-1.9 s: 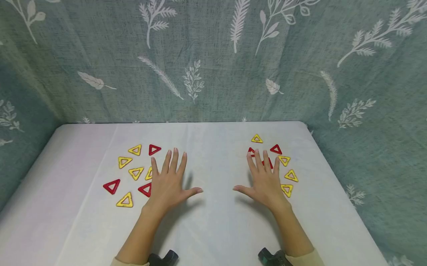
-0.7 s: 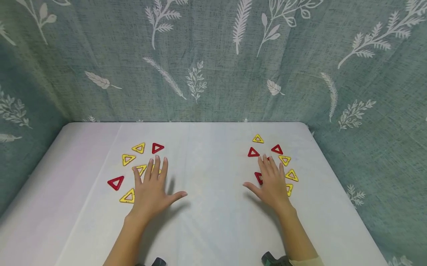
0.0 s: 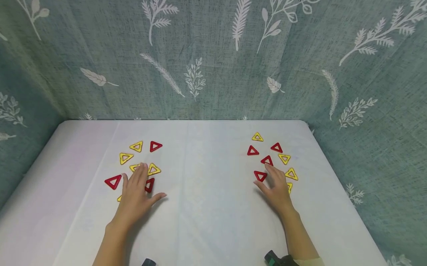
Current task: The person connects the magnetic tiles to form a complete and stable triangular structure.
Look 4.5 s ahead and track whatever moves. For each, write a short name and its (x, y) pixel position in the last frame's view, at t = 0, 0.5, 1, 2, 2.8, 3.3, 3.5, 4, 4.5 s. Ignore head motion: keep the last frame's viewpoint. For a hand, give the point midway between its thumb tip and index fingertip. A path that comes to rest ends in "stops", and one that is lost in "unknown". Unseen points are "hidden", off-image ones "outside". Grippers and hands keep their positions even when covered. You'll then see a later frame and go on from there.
red triangular magnetic tile: (149, 185) (149, 185) (148, 184) (162, 184) (182, 178) (198, 176) (202, 175) (210, 176) (211, 177)
red triangular magnetic tile: (260, 176) (260, 176) (260, 176) (254, 179) (245, 177) (237, 175) (233, 175) (225, 175) (221, 176)
left hand: (152, 180) (146, 185) (144, 187) (158, 186) (179, 178) (192, 175) (197, 175) (205, 175) (205, 175)
right hand: (253, 173) (253, 177) (254, 177) (248, 180) (239, 177) (232, 175) (229, 175) (221, 174) (217, 176)

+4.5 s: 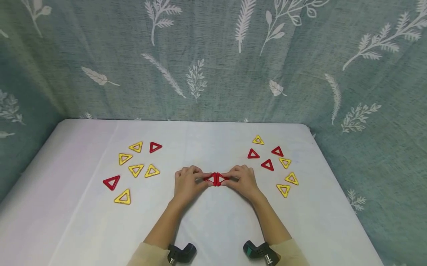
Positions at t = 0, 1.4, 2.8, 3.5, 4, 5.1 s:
red triangular magnetic tile: (268, 165) (268, 164) (248, 168) (238, 175) (233, 181) (228, 178)
right hand: (217, 178) (260, 160) (244, 167) (233, 174) (227, 180) (228, 173)

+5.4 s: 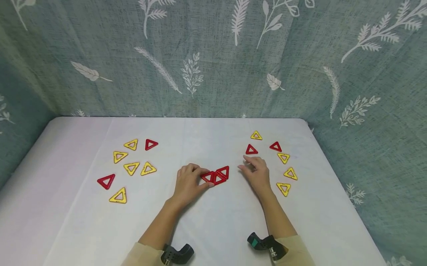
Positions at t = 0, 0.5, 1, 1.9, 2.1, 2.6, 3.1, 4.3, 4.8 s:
red triangular magnetic tile: (209, 177) (206, 176) (206, 176) (206, 176) (206, 177) (207, 179) (209, 180) (211, 180) (211, 190)
red triangular magnetic tile: (223, 172) (220, 169) (220, 168) (217, 166) (216, 166) (215, 166) (213, 165) (215, 166) (212, 173)
red triangular magnetic tile: (251, 150) (251, 150) (250, 149) (246, 163) (244, 166) (242, 169) (235, 174) (227, 176) (226, 181)
right hand: (235, 161) (242, 153) (242, 147) (235, 161) (234, 164) (233, 167) (226, 172) (218, 175) (217, 181)

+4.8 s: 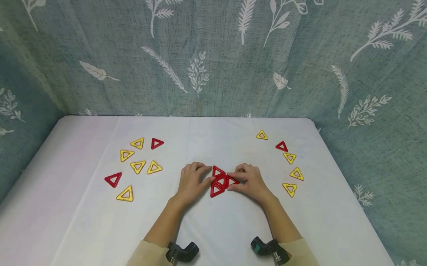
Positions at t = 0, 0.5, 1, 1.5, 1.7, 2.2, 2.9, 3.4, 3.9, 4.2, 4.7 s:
red triangular magnetic tile: (216, 190) (218, 192) (220, 192) (220, 192) (220, 191) (220, 191) (219, 191) (219, 191) (220, 190) (222, 187) (225, 180)
red triangular magnetic tile: (232, 181) (230, 180) (228, 178) (228, 176) (227, 176) (225, 176) (223, 178) (223, 178) (222, 177) (221, 175) (215, 175)
right hand: (222, 181) (224, 181) (227, 179) (226, 179) (224, 180) (222, 181) (220, 184) (216, 188) (216, 187) (219, 185) (225, 179)

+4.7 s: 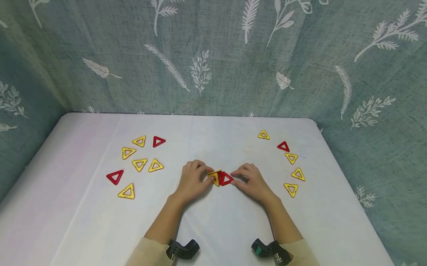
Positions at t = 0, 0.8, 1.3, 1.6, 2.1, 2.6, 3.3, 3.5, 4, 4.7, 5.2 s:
red triangular magnetic tile: (226, 179) (227, 179) (226, 179) (224, 179) (223, 177) (223, 174) (223, 160) (224, 154) (225, 145) (224, 138) (224, 138)
red triangular magnetic tile: (218, 178) (219, 179) (218, 181) (219, 181) (220, 179) (221, 177) (221, 162) (222, 156) (222, 147) (222, 139) (222, 140)
red triangular magnetic tile: (214, 178) (216, 180) (216, 181) (218, 181) (219, 179) (221, 176) (221, 161) (222, 155) (222, 146) (222, 139) (222, 139)
red triangular magnetic tile: (216, 174) (217, 175) (218, 175) (218, 176) (217, 175) (218, 173) (219, 159) (219, 153) (220, 144) (220, 137) (220, 137)
left hand: (208, 174) (210, 179) (211, 180) (211, 180) (212, 178) (211, 177) (211, 161) (213, 156) (211, 147) (210, 141) (208, 145)
right hand: (226, 179) (228, 178) (223, 177) (220, 180) (219, 179) (220, 177) (220, 162) (220, 157) (221, 147) (221, 140) (223, 142)

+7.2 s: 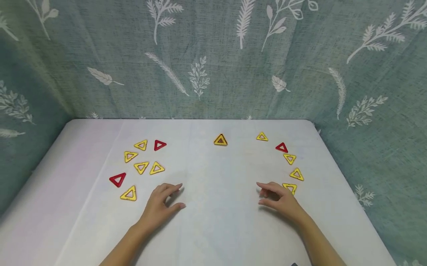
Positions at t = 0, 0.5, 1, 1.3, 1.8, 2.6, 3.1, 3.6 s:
yellow triangular magnetic tile: (129, 194) (129, 194) (129, 194) (129, 194) (129, 194) (136, 194) (151, 192) (165, 190)
yellow triangular magnetic tile: (290, 188) (290, 188) (290, 188) (290, 188) (290, 189) (276, 186) (264, 185) (248, 184)
left hand: (178, 195) (152, 207) (122, 212) (115, 200) (121, 197) (135, 194) (148, 192) (162, 189)
right hand: (252, 193) (275, 198) (289, 196) (293, 191) (287, 189) (271, 187) (258, 187) (242, 185)

